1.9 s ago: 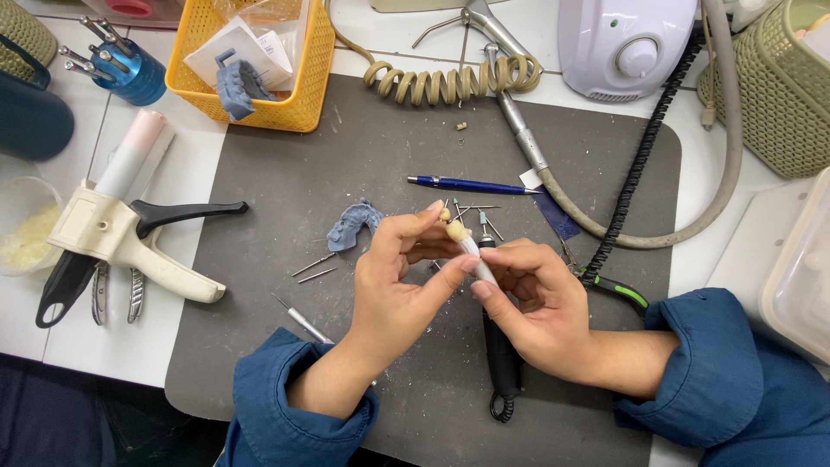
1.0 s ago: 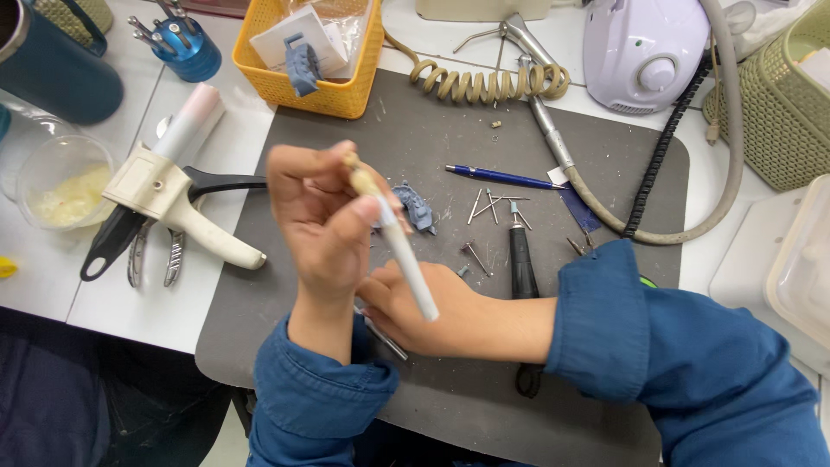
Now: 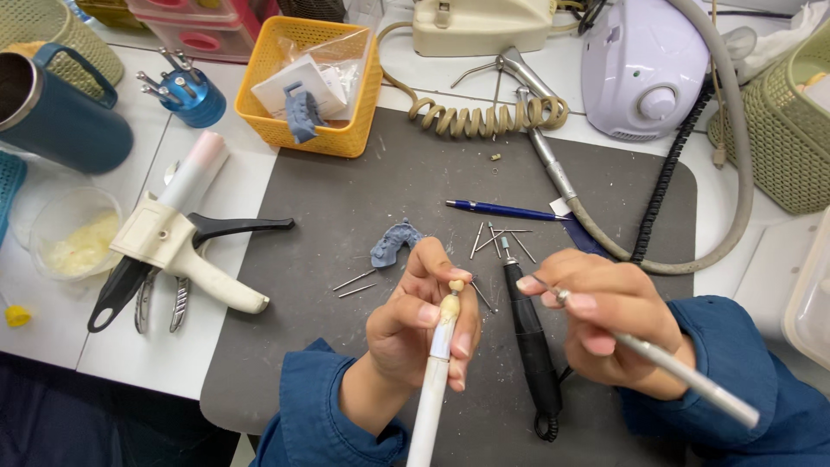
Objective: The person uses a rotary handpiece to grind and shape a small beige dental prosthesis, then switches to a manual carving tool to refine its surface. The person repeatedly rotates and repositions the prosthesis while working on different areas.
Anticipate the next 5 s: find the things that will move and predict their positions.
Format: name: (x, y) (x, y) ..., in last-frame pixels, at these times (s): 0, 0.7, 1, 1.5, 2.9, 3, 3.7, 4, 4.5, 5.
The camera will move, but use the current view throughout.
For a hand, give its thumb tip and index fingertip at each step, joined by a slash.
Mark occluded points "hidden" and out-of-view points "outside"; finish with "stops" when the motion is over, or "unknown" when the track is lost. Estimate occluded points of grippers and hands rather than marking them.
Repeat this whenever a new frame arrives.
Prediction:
white holder stick with beige wax tip: (433, 387) (454, 413) (465, 417) (467, 417) (502, 355) (506, 347) (502, 345) (506, 347) (508, 345) (482, 396)
small beige dental crown: (456, 285) (474, 321) (477, 328) (480, 330) (444, 286) (438, 284) (442, 289) (449, 295) (451, 295) (466, 298)
silver metal carving scalpel: (642, 348) (605, 406) (605, 408) (607, 407) (583, 360) (576, 355) (579, 372) (582, 377) (582, 378) (641, 360)
left hand: (430, 309)/(454, 274) (445, 345)/(466, 306) (451, 353)/(471, 311) (453, 357)/(474, 314) (452, 319)/(435, 274) (451, 316)/(428, 273) (454, 322)/(431, 285) (479, 341)/(441, 289) (491, 343)/(445, 291) (467, 353)/(453, 288)
right hand: (593, 338)/(576, 298) (530, 400)/(547, 372) (525, 401)/(545, 372) (534, 411)/(548, 376) (533, 390)/(535, 323) (521, 375)/(521, 311) (517, 372)/(521, 337) (517, 376)/(524, 342) (517, 369)/(526, 340) (606, 379)/(596, 323)

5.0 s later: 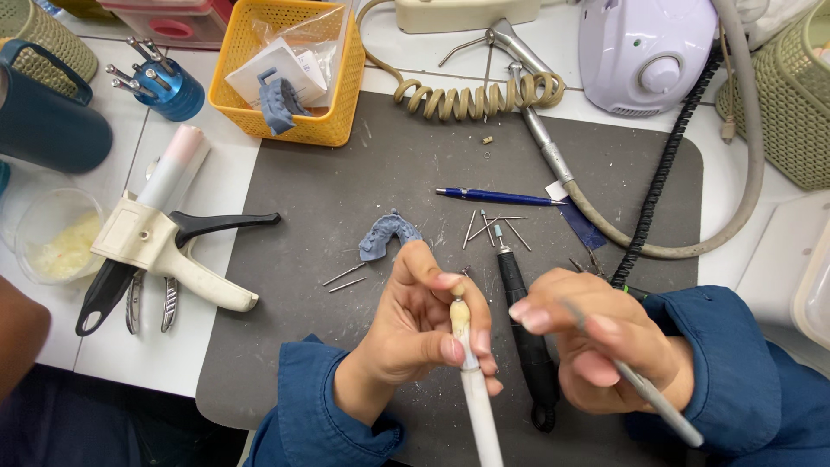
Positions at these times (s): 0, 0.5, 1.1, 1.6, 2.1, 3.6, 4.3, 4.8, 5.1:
white holder stick with beige wax tip: (476, 389) (462, 413) (460, 419) (457, 419) (435, 403) (478, 412) stops
small beige dental crown: (458, 289) (473, 324) (478, 333) (480, 332) (456, 324) (487, 320) stops
silver metal carving scalpel: (625, 370) (609, 422) (617, 421) (623, 409) (784, 459) (644, 404) stops
left hand: (460, 346)/(444, 280) (450, 370)/(462, 312) (450, 376)/(466, 319) (453, 370)/(471, 317) (427, 357)/(456, 305) (469, 356)/(478, 309) stops
right hand: (600, 374)/(589, 317) (543, 400)/(560, 383) (546, 398)/(565, 384) (564, 392)/(579, 380) outside (562, 368)/(555, 354) (566, 374)/(558, 356) (564, 374)/(560, 357) (561, 370)/(559, 357)

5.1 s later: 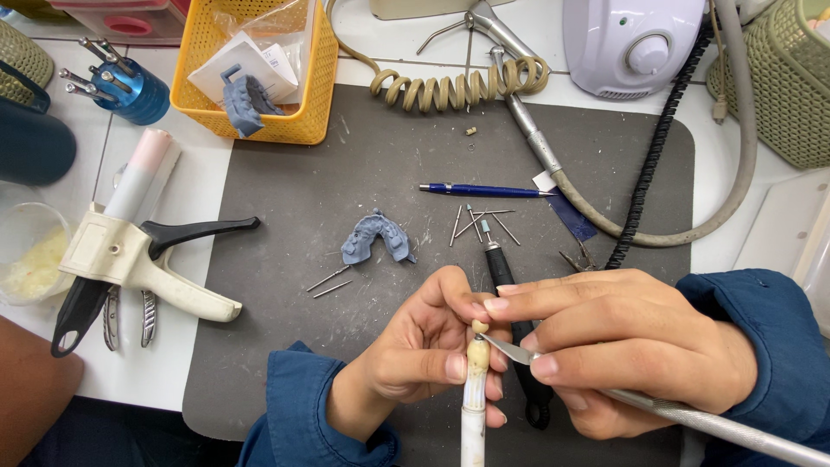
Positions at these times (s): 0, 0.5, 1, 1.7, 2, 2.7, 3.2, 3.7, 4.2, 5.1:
left hand: (461, 361)/(470, 313) (461, 358)/(469, 311) (459, 361)/(467, 313) (463, 362)/(471, 315) (462, 361)/(471, 314) (461, 361)/(470, 313) (460, 359)/(469, 311) (463, 355)/(469, 308) (462, 361)/(471, 305) (482, 367)/(471, 308)
right hand: (552, 371)/(549, 361) (541, 371)/(543, 361) (539, 368)/(541, 358) (541, 369)/(542, 356) (537, 373)/(542, 360) (539, 379)/(541, 358) (542, 383)/(539, 362) (534, 367)/(537, 355) (537, 374)/(542, 357) (546, 372)/(546, 355)

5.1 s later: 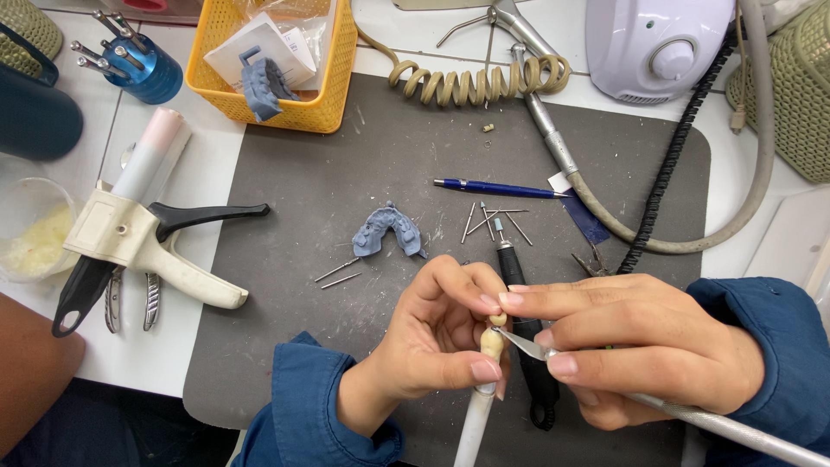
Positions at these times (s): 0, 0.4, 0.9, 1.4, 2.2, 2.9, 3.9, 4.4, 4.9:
white holder stick with beige wax tip: (479, 406) (486, 383) (481, 382) (479, 383) (494, 347) (485, 250) (356, 342) stops
small beige dental crown: (497, 318) (504, 298) (504, 295) (505, 297) (455, 252) (409, 185) (387, 192) (432, 253) (465, 277)
silver metal carving scalpel: (655, 403) (649, 387) (643, 381) (645, 383) (515, 328) (495, 312) stops
black rotary handpiece: (527, 327) (527, 327) (527, 327) (527, 327) (527, 327) (527, 327) (531, 341) (541, 330) (639, 376)
left hand: (489, 367)/(480, 306) (512, 345)/(489, 295) (511, 342)/(492, 291) (511, 341)/(493, 292) (458, 283)/(450, 236) (417, 204)/(414, 172) (385, 201)/(393, 180) (425, 260)/(434, 249) (462, 282)/(474, 265)
right hand: (556, 374)/(560, 357) (566, 346)/(558, 334) (565, 341)/(554, 325) (565, 348)/(552, 330) (482, 285)/(465, 253) (468, 273)/(486, 216) (523, 300)/(481, 275) (529, 271)/(517, 282) (553, 346)/(586, 305)

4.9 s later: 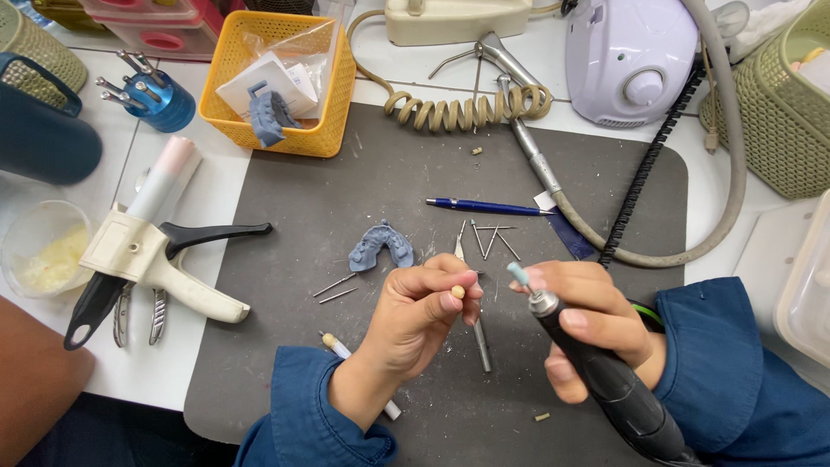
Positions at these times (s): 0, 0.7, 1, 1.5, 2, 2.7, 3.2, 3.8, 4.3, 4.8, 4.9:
small beige dental crown: (458, 292) (480, 306) (480, 309) (484, 309) (488, 309) (484, 310) (483, 308) (480, 312) stops
black rotary handpiece: (606, 375) (590, 385) (586, 385) (590, 384) (591, 384) (587, 387) (588, 385) (582, 390) stops
left hand: (454, 297)/(466, 280) (474, 312)/(487, 298) (478, 316)/(486, 304) (479, 315)/(489, 300) (484, 314)/(495, 301) (483, 314)/(496, 301) (482, 311)/(498, 299) (477, 314)/(497, 294) (475, 314)/(494, 301) stops
right hand: (542, 357)/(569, 315) (532, 373)/(544, 335) (530, 374)/(543, 337) (533, 371)/(544, 337) (535, 372)/(551, 340) (529, 377)/(546, 342) (529, 375)/(544, 341) (524, 377)/(539, 344) stops

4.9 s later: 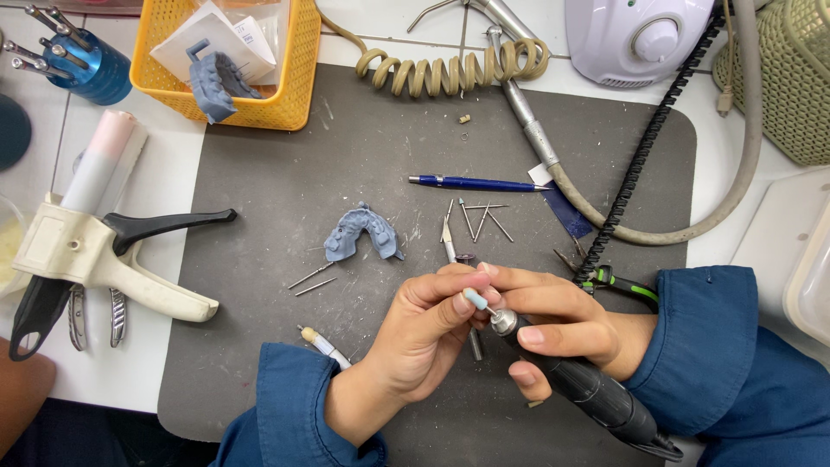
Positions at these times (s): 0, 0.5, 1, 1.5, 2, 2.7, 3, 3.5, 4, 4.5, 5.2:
left hand: (465, 297)/(483, 281) (464, 299)/(482, 283) (465, 296)/(478, 285) (466, 300)/(474, 290) (469, 303)/(469, 293) (467, 304)/(468, 295) (468, 306)/(469, 297) (467, 305)/(464, 296) (468, 305)/(467, 295) (471, 312)/(472, 300) (468, 305)/(476, 295)

